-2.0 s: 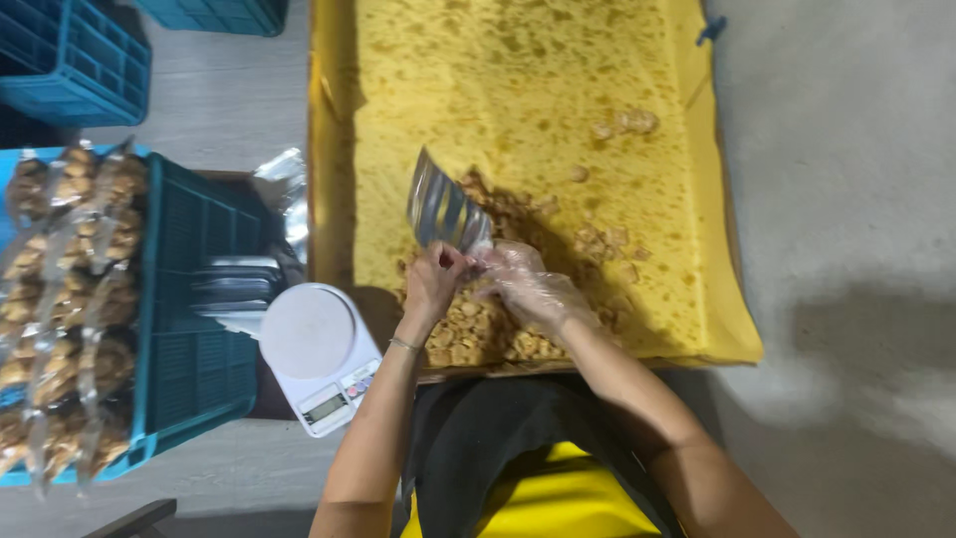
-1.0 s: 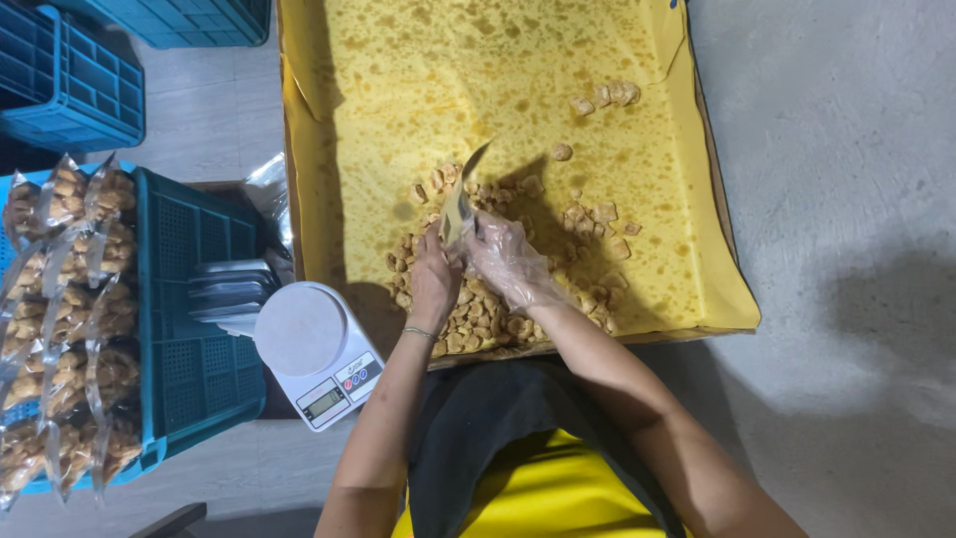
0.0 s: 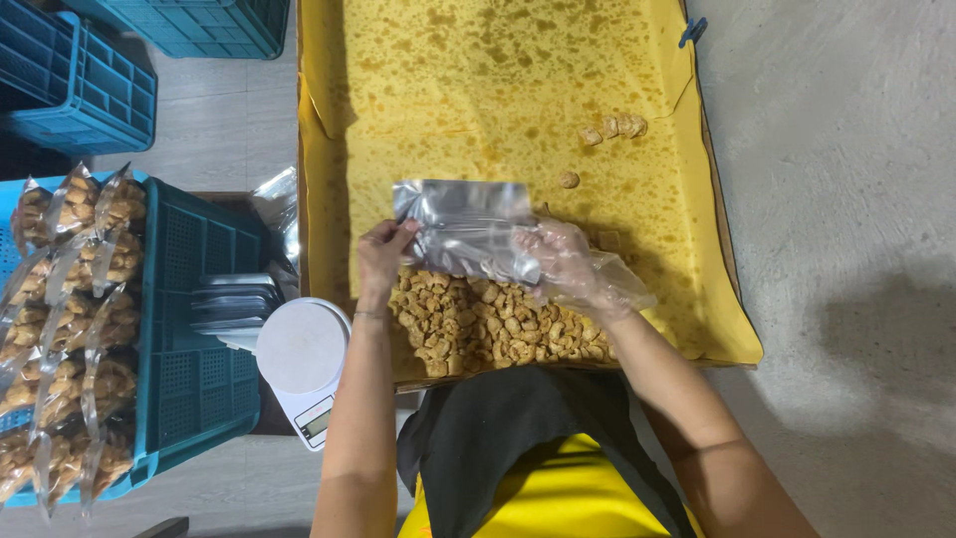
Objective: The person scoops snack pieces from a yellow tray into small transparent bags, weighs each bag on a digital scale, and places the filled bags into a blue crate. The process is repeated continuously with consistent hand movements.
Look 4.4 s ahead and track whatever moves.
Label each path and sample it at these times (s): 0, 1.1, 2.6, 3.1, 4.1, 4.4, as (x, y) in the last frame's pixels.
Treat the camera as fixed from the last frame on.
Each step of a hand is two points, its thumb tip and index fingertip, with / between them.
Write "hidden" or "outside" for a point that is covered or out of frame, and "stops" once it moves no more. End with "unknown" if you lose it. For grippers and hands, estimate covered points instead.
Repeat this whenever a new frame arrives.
transparent zip pouch: (465, 230) (492, 222) (353, 248) (399, 271) (511, 253) (485, 236)
handful of golden snack pieces: hidden hidden (459, 305) (474, 303) (524, 217) hidden
left hand: (411, 225)/(406, 221) (412, 223)/(411, 225) (334, 272)/(341, 226) (384, 297)/(386, 247) (520, 263)/(499, 219) (488, 255)/(487, 212)
right hand: (550, 270)/(524, 230) (556, 226)/(537, 216) (466, 340)/(443, 318) (469, 309)/(462, 292) (543, 216)/(535, 220) (517, 239)/(501, 222)

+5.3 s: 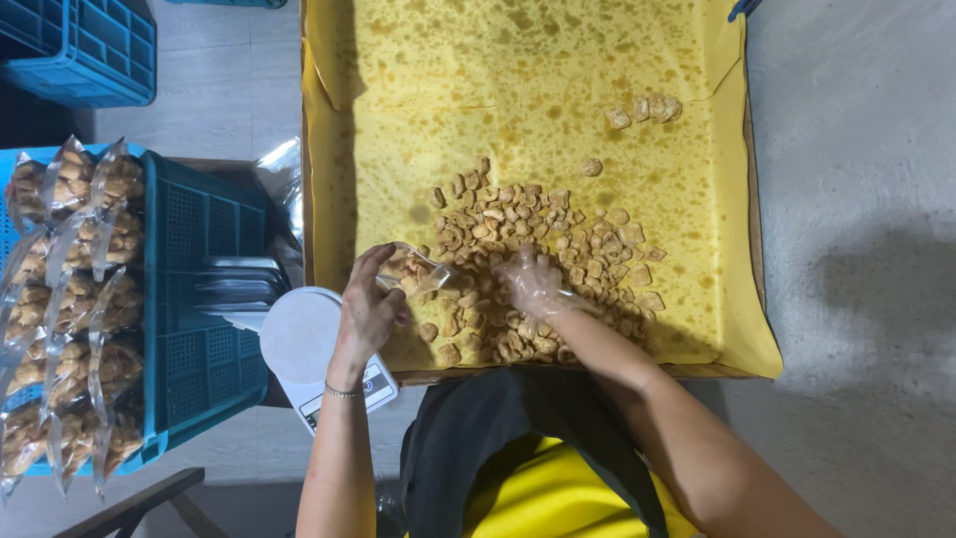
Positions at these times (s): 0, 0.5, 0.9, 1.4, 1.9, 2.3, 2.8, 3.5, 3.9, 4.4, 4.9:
transparent zip pouch: (414, 272) (475, 239) (562, 221) (550, 227) (489, 254) (490, 254) (513, 250) (568, 220) (569, 223) (528, 230) (523, 242)
handful of golden snack pieces: (518, 271) (574, 215) (596, 206) hidden hidden hidden hidden hidden hidden hidden hidden
handful of golden snack pieces: hidden hidden hidden hidden hidden (587, 279) (587, 278) (604, 207) hidden hidden hidden
few golden snack pieces: hidden hidden hidden hidden hidden hidden hidden hidden hidden (662, 319) (623, 294)
left hand: (395, 293)/(392, 248) (468, 270)/(466, 206) (575, 240)/(550, 182) (534, 244)/(549, 210) (474, 264)/(486, 227) (472, 270)/(480, 229) (491, 270)/(506, 223) (570, 242)/(560, 188) (556, 239)/(563, 197) (508, 251)/(527, 212) (493, 264)/(514, 214)
right hand: (514, 306)/(494, 272) (591, 197)/(571, 206) (649, 163)/(616, 157) (659, 177)/(635, 172) (591, 286)/(617, 233) (567, 301)/(571, 272) (576, 302)/(570, 276) (645, 184)/(627, 165) (661, 168)/(644, 147) (651, 316)/(683, 331) (609, 301)/(610, 296)

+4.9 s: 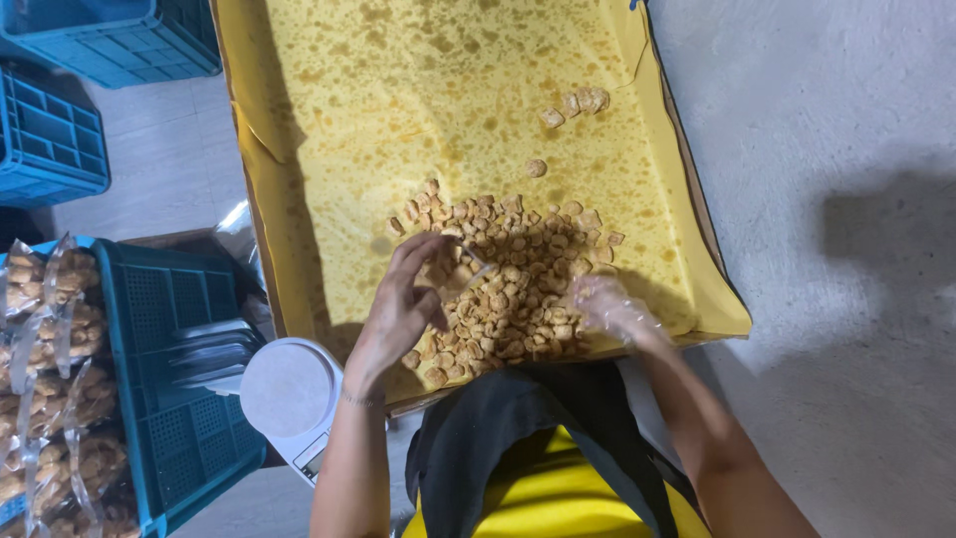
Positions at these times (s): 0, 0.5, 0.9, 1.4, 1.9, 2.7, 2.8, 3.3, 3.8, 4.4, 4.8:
transparent zip pouch: (459, 265) (472, 262) (445, 284) (428, 278) (455, 265) (402, 312) (386, 329) (201, 423) (158, 467) (197, 424) (273, 282)
few golden snack pieces: (580, 293) (503, 234) hidden hidden hidden hidden hidden hidden hidden hidden hidden
few golden snack pieces: hidden hidden (601, 264) (605, 251) (538, 242) hidden hidden hidden hidden hidden hidden
left hand: (434, 291)/(445, 240) (452, 286)/(465, 239) (427, 290)/(438, 253) (401, 300)/(406, 255) (431, 297)/(444, 247) (376, 337)/(382, 290) (360, 342)/(362, 298) (172, 465)/(149, 418) (85, 516)/(106, 508) (198, 448)/(174, 452) (188, 270)/(182, 286)
right hand: (567, 303)/(568, 297) (506, 236)/(494, 209) (608, 217)/(606, 199) (602, 235)/(605, 241) (530, 246)/(526, 232) (488, 238)/(483, 222) (469, 242)/(463, 228) (377, 285)/(360, 269) (364, 302)/(343, 287) (366, 330)/(367, 312) (402, 303)/(387, 299)

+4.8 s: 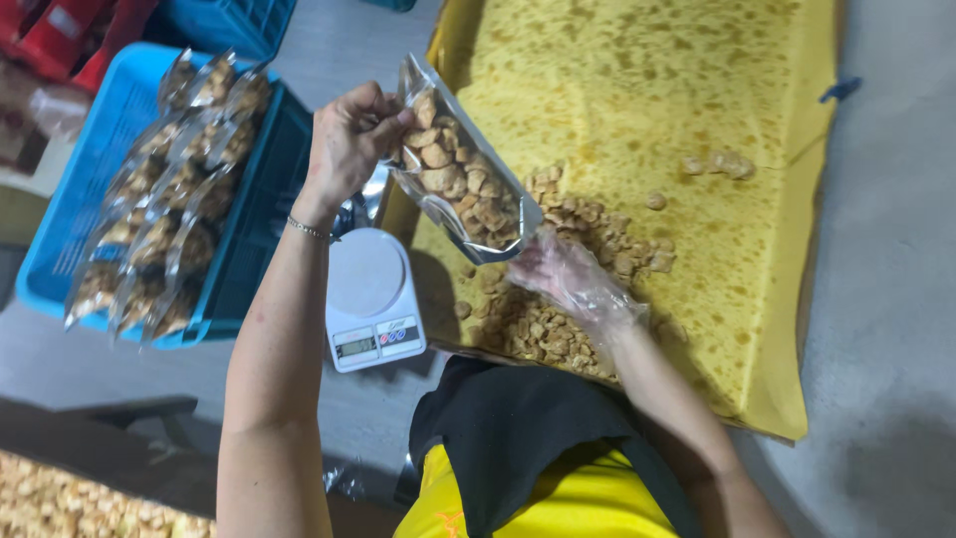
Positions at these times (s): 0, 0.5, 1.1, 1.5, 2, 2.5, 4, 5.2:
transparent zip pouch: (460, 167) (566, 139) (574, 150) (498, 131) (461, 170) (458, 173) (480, 93) (478, 105)
few golden snack pieces: hidden hidden hidden hidden (554, 171) (525, 128) hidden hidden
left hand: (408, 120)/(396, 131) (552, 91)/(536, 103) (548, 149)/(561, 104) (485, 148)/(473, 142) (454, 193)/(450, 177) (451, 203)/(448, 156) (441, 44)/(438, 54) (445, 67)/(458, 52)
right hand: (550, 241)/(523, 237) (624, 196)/(587, 182) (620, 207)/(586, 167) (600, 192)/(598, 184) (576, 188)/(549, 168) (510, 133)/(511, 129) (530, 150)/(506, 142) (521, 178)/(493, 158)

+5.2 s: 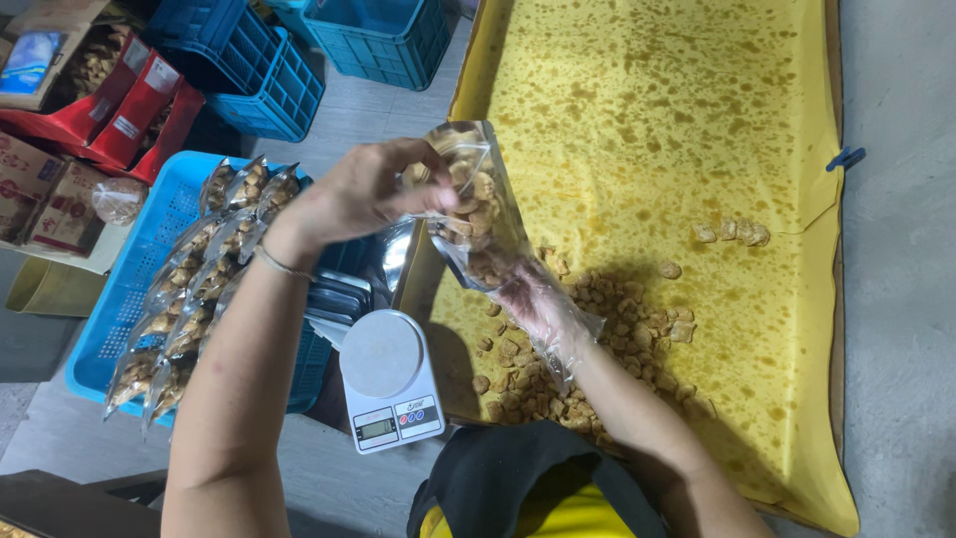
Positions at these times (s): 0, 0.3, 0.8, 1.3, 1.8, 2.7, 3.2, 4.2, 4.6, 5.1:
transparent zip pouch: (471, 206) (484, 294) (491, 400) (474, 404) (479, 409) (148, 400) outside (101, 386) (70, 369) (70, 369)
left hand: (435, 185)/(447, 169) (469, 243)/(457, 248) (481, 321)/(466, 312) (479, 319)/(469, 316) (435, 347)/(417, 342) (142, 408)/(140, 353) outside (119, 389)/(89, 380) (219, 299)/(229, 312) (333, 307)/(297, 314)
right hand: (518, 266)/(491, 244) (573, 296)/(551, 269) (495, 325)/(491, 310) (486, 323)/(475, 313) (508, 330)/(504, 323) (202, 332)/(173, 335) (18, 327)/outside (117, 349)/(94, 351) (265, 252)/(270, 254) (534, 265)/(536, 264)

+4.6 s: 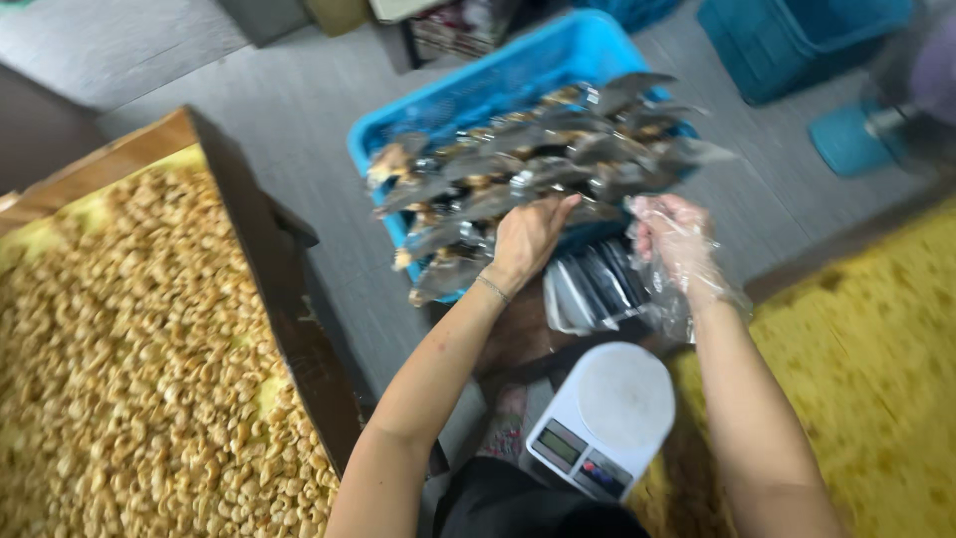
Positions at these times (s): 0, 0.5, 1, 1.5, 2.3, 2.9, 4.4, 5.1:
transparent zip pouch: hidden hidden hidden (557, 260) (733, 342) outside outside outside
left hand: (565, 206)/(552, 217) (583, 266)/(550, 239) (554, 269)/(556, 271) (566, 254)/(556, 254) (765, 365)/(787, 359) outside (818, 526)/(816, 523) (825, 528)/(850, 518)
right hand: (639, 206)/(636, 210) (801, 446)/(796, 440) (783, 482)/(785, 464) (794, 525)/(792, 506) (877, 532)/(892, 492) (860, 512)/(895, 499) outside outside

